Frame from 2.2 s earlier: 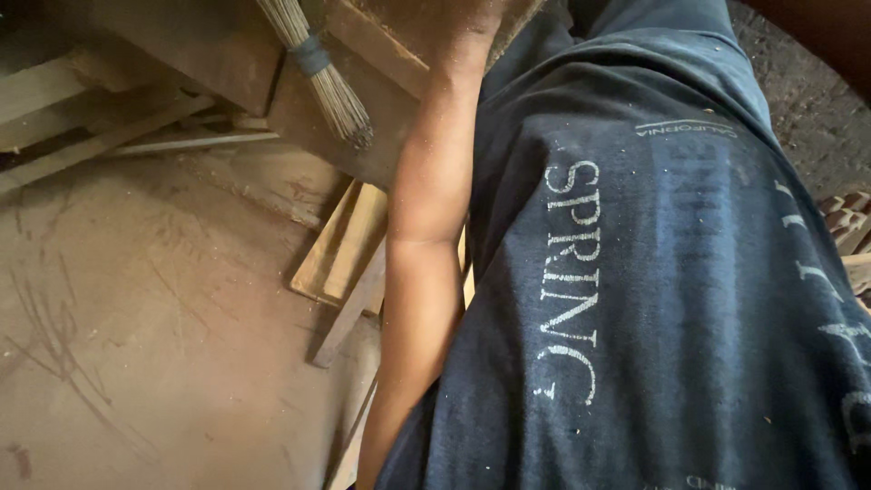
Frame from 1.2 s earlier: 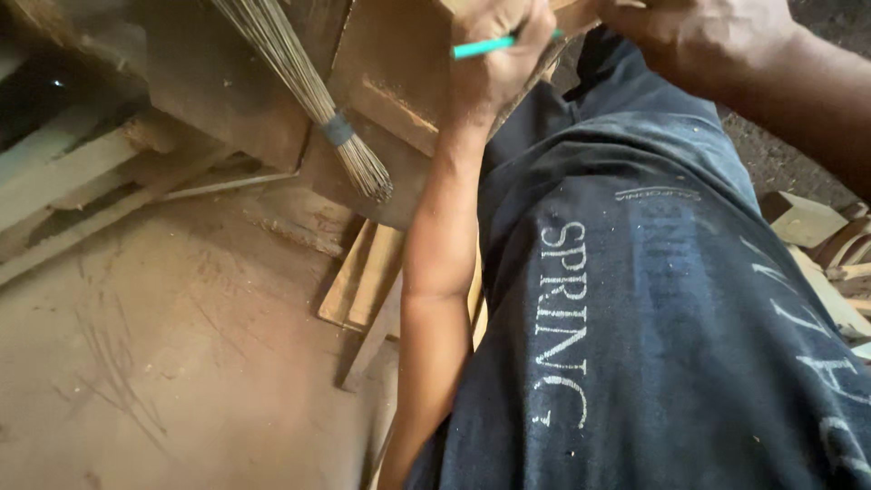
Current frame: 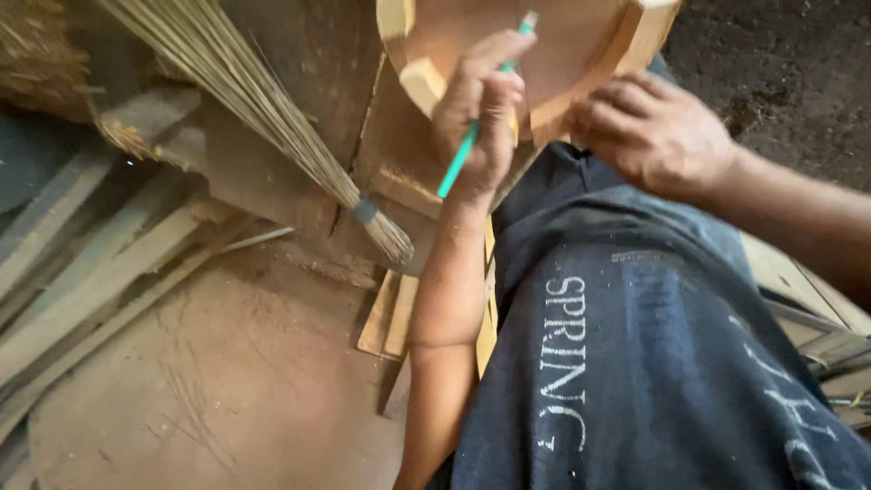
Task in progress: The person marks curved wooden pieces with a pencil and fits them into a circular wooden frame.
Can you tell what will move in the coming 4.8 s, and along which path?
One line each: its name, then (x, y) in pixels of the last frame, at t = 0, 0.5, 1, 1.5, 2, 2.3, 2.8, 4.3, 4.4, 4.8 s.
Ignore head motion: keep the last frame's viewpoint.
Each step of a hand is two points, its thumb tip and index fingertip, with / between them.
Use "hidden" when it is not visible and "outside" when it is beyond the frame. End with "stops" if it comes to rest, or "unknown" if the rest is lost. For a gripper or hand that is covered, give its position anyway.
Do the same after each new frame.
green pencil: (485, 109) (538, 118) (571, 123) outside outside hidden hidden hidden hidden hidden
curved wooden segment: (599, 82) (638, 39) (633, 65) outside outside outside hidden hidden hidden hidden
left hand: (493, 84)/(510, 46) (574, 80)/(560, 48) (610, 118)/(582, 55) outside outside outside unknown
right hand: (603, 142)/(572, 122) (670, 152)/(630, 123) outside outside outside outside unknown

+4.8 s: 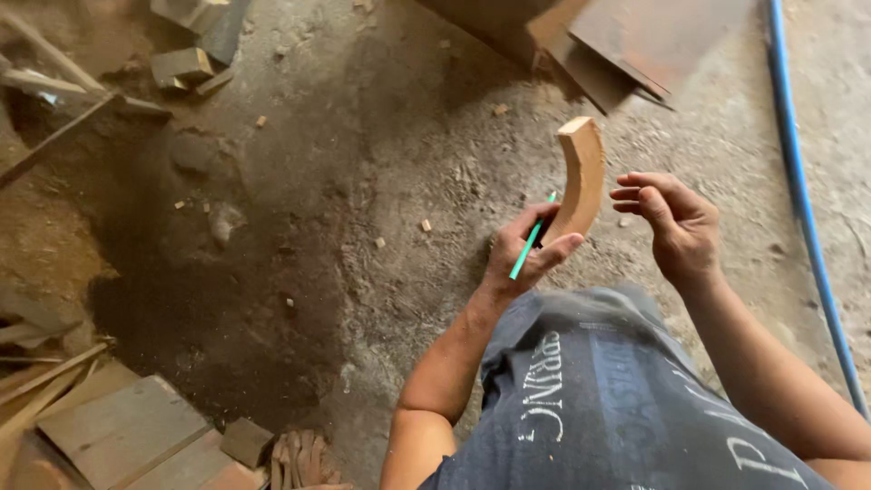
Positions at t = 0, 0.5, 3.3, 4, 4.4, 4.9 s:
green pencil: (532, 237) (435, 5) (331, 14) outside outside outside
curved wooden segment: (581, 184) outside outside outside outside outside
left hand: (577, 243)/(561, 211) (456, 7)/outside (345, 9)/(349, 10) outside outside outside
right hand: (645, 196)/(633, 179) outside outside outside outside (415, 31)/(436, 43)

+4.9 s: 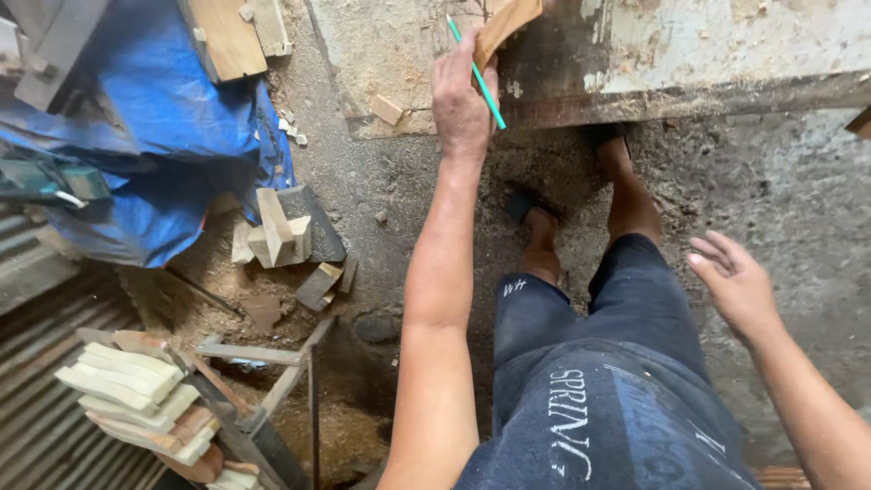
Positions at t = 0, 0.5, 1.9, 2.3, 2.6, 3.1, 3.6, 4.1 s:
green pencil: (476, 73) (472, 53) (480, 42) (459, 105) (554, 204) (521, 145) (494, 107) (476, 63)
curved wooden segment: (501, 24) (498, 13) (481, 0) (489, 46) (613, 190) (545, 88) (519, 57) (500, 47)
left hand: (489, 72)/(472, 31) (486, 53)/(472, 10) (477, 18)/outside (472, 87)/(476, 70) (580, 212)/(574, 180) (534, 131)/(510, 106) (509, 95)/(489, 64) (506, 73)/(485, 42)
right hand: (694, 259)/(706, 233) (696, 264)/(713, 236) (705, 267)/(730, 237) (688, 265)/(723, 222) (629, 202)/(640, 167) (555, 152)/(543, 148) (514, 122)/(521, 92) (494, 94)/(505, 59)

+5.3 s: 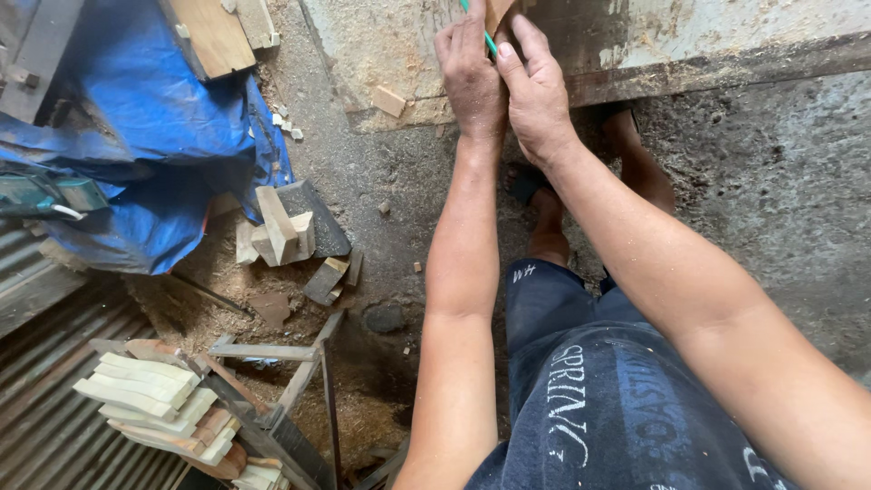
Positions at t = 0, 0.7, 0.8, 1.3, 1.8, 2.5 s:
green pencil: (482, 30) (488, 31) (486, 30) (483, 14) (463, 183) (621, 178)
curved wooden segment: (498, 11) (490, 11) (491, 8) outside (477, 129) (627, 86)
left hand: (502, 33)/outside (499, 22)/outside (500, 20)/outside (499, 2)/outside (485, 150)/(464, 133) (629, 138)/(609, 110)
right hand: (504, 47)/(512, 13) (504, 38)/outside (502, 35)/outside (501, 17)/outside (826, 88)/(814, 77) (620, 134)/(620, 76)

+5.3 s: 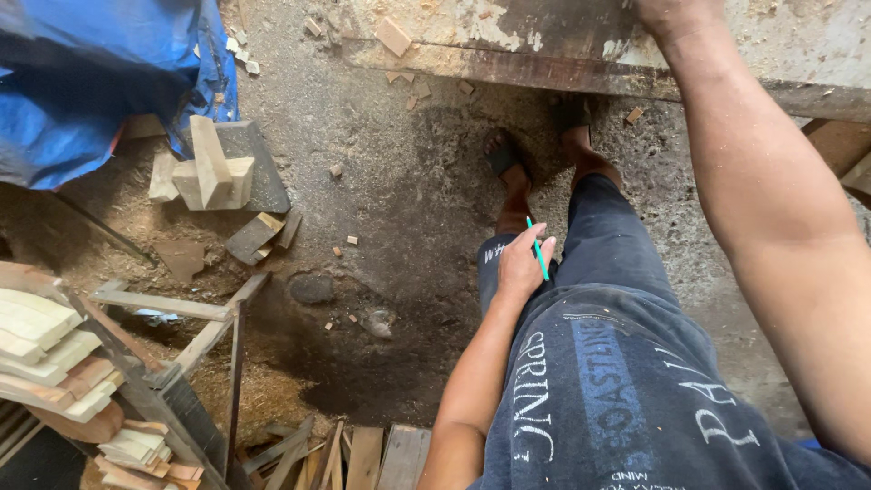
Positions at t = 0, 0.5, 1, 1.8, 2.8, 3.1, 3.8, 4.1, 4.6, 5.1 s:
green pencil: (538, 248) (534, 248) (711, 331) outside hidden hidden hidden hidden hidden outside
curved wooden segment: hidden hidden (787, 320) outside outside (823, 472) outside outside outside outside
left hand: (554, 241)/(543, 225) (551, 241)/(542, 227) (755, 354)/(764, 331) outside outside (839, 472)/(826, 464) outside outside outside outside

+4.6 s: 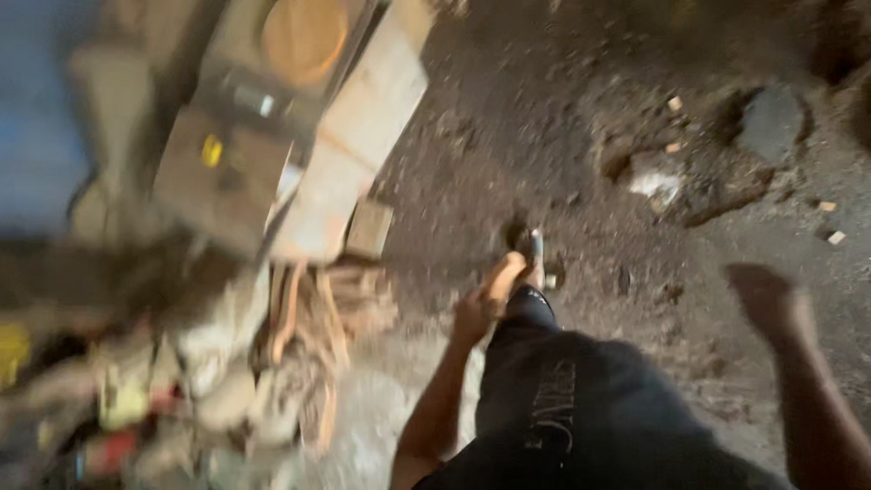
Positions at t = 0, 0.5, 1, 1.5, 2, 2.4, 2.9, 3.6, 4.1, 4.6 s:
curved wooden segment: (502, 282) outside outside outside outside outside outside hidden hidden outside
left hand: (504, 305)/(491, 292) outside outside outside outside outside outside outside outside outside
right hand: (738, 277)/(732, 268) (617, 14)/(616, 32) outside outside outside outside outside outside unknown

